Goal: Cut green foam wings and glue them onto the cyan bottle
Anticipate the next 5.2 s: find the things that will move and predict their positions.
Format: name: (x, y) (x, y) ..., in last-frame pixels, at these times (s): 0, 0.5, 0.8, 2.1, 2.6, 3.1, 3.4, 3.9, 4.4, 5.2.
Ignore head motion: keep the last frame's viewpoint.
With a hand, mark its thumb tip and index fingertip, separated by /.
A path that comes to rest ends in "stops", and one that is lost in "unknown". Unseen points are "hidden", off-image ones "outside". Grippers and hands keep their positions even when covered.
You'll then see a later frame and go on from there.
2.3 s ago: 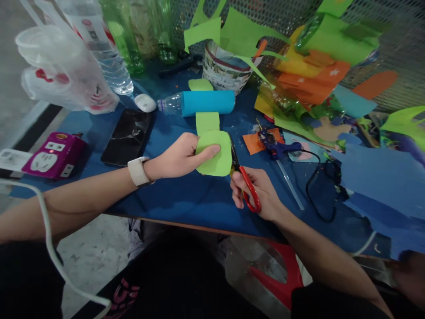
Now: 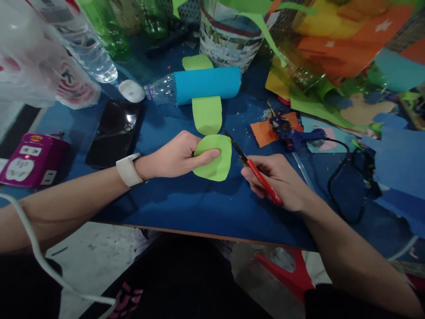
rounded green foam piece: (213, 158) (212, 158) (212, 162) (212, 165) (212, 163) (212, 163) (212, 163) (211, 164) (209, 170) (208, 170)
rounded green foam piece: (213, 158) (212, 158) (212, 162) (212, 165) (212, 163) (212, 163) (212, 163) (211, 164) (209, 170) (208, 170)
left hand: (221, 153)/(190, 163) (225, 155)/(188, 162) (224, 161)/(186, 162) (228, 165)/(188, 163) (228, 161)/(188, 164) (227, 162)/(188, 163) (228, 162)/(187, 163) (228, 165)/(188, 166) (224, 171)/(188, 173) (224, 174)/(188, 175)
right hand: (235, 170)/(261, 184) (236, 169)/(265, 182) (243, 172)/(270, 181) (243, 180)/(264, 185) (240, 178)/(265, 184) (239, 178)/(264, 185) (237, 180)/(262, 186) (242, 179)/(268, 183) (239, 183)/(269, 183) (239, 183)/(269, 185)

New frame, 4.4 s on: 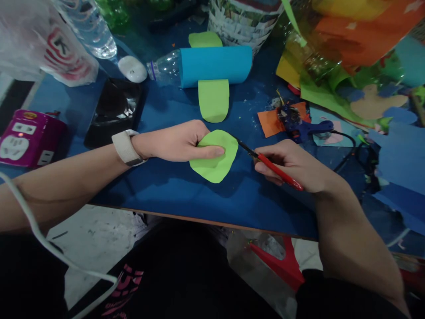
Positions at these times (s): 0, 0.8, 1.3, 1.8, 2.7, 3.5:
red and yellow scissors: (264, 160) (263, 161) (265, 165) (261, 166) (257, 169) (256, 173)
rounded green foam piece: (214, 156) (213, 156) (212, 163) (212, 164) (210, 172) (207, 174)
rounded green foam piece: (214, 156) (213, 156) (212, 163) (212, 164) (210, 172) (207, 174)
left hand: (231, 157)/(192, 159) (231, 161)/(193, 161) (226, 165)/(195, 171) (228, 167)/(195, 171) (228, 174)/(188, 164) (222, 177)/(186, 168)
right hand: (245, 170)/(274, 172) (245, 170)/(274, 174) (245, 174)/(275, 176) (242, 175)/(273, 177) (240, 182)/(268, 182) (235, 185)/(267, 183)

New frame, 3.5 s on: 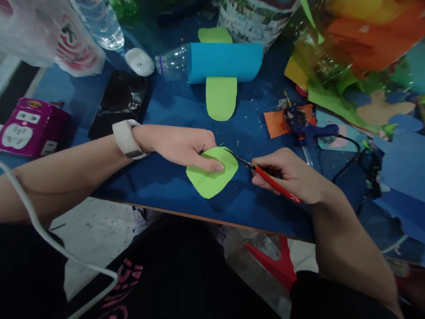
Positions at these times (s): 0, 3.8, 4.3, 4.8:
red and yellow scissors: (261, 173) (248, 176) (248, 175) (256, 169)
right hand: (240, 184)/(271, 184) (232, 188)/(264, 185) (233, 187)/(263, 185) (237, 181)/(264, 183)

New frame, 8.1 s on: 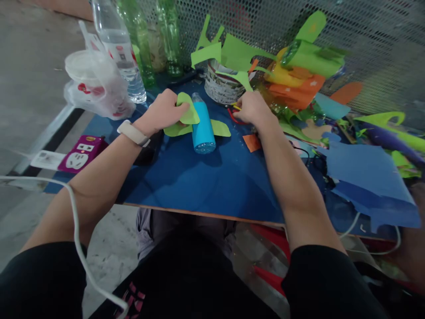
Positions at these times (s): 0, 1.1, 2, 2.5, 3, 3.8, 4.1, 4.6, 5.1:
rounded green foam piece: (188, 109) (228, 147) (233, 144) (240, 158) (231, 157) (217, 146) stops
rounded green foam piece: (188, 109) (234, 148) (241, 178) (241, 178) (241, 178) (230, 176) (233, 173) (237, 154) (227, 116)
cyan bottle with green wings: (201, 124) (212, 119) stops
left hand: (188, 106)/(173, 113) (230, 151)/(215, 156) (235, 158)/(226, 150) (260, 162)/(256, 162) (246, 152)/(238, 159) (231, 188)/(245, 176) (230, 181)/(242, 178) (228, 153)/(244, 148) (226, 121)/(214, 101)
right hand: (226, 101)/(235, 109) (332, 104)/(276, 132) (308, 105)/(260, 126) (297, 117)/(258, 136) (262, 120)/(244, 137) (220, 150)/(219, 135) (219, 151)/(216, 135) (217, 153)/(213, 139) (210, 154)/(211, 137)

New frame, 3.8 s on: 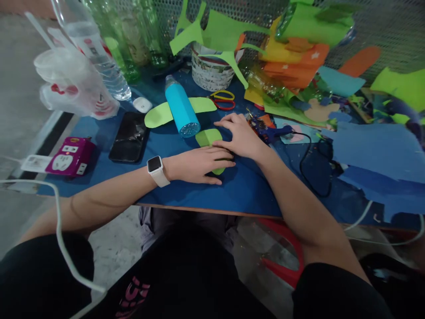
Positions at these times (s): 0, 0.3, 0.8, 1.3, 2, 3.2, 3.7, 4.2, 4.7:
rounded green foam piece: (208, 137) (206, 138) (207, 138) (207, 137) (211, 132) (218, 118) (220, 117) (227, 125) (226, 134)
rounded green foam piece: (218, 167) (221, 165) (218, 143) (201, 101) (193, 97) (200, 113) (209, 121) (221, 130) (230, 137)
left hand: (221, 181)/(236, 167) (221, 173)/(234, 169) (214, 144)/(230, 137) (205, 108)/(193, 88) (198, 106)/(189, 86) (224, 130)/(211, 108) (214, 120)/(210, 99) (222, 130)/(216, 131) (222, 139)/(216, 114)
right hand: (211, 141)/(210, 126) (209, 142)/(207, 127) (206, 144)/(203, 131) (201, 147)/(202, 128) (205, 140)/(209, 115) (224, 117)/(223, 117) (226, 120)/(229, 121) (231, 126)/(229, 127) (232, 131)/(233, 137)

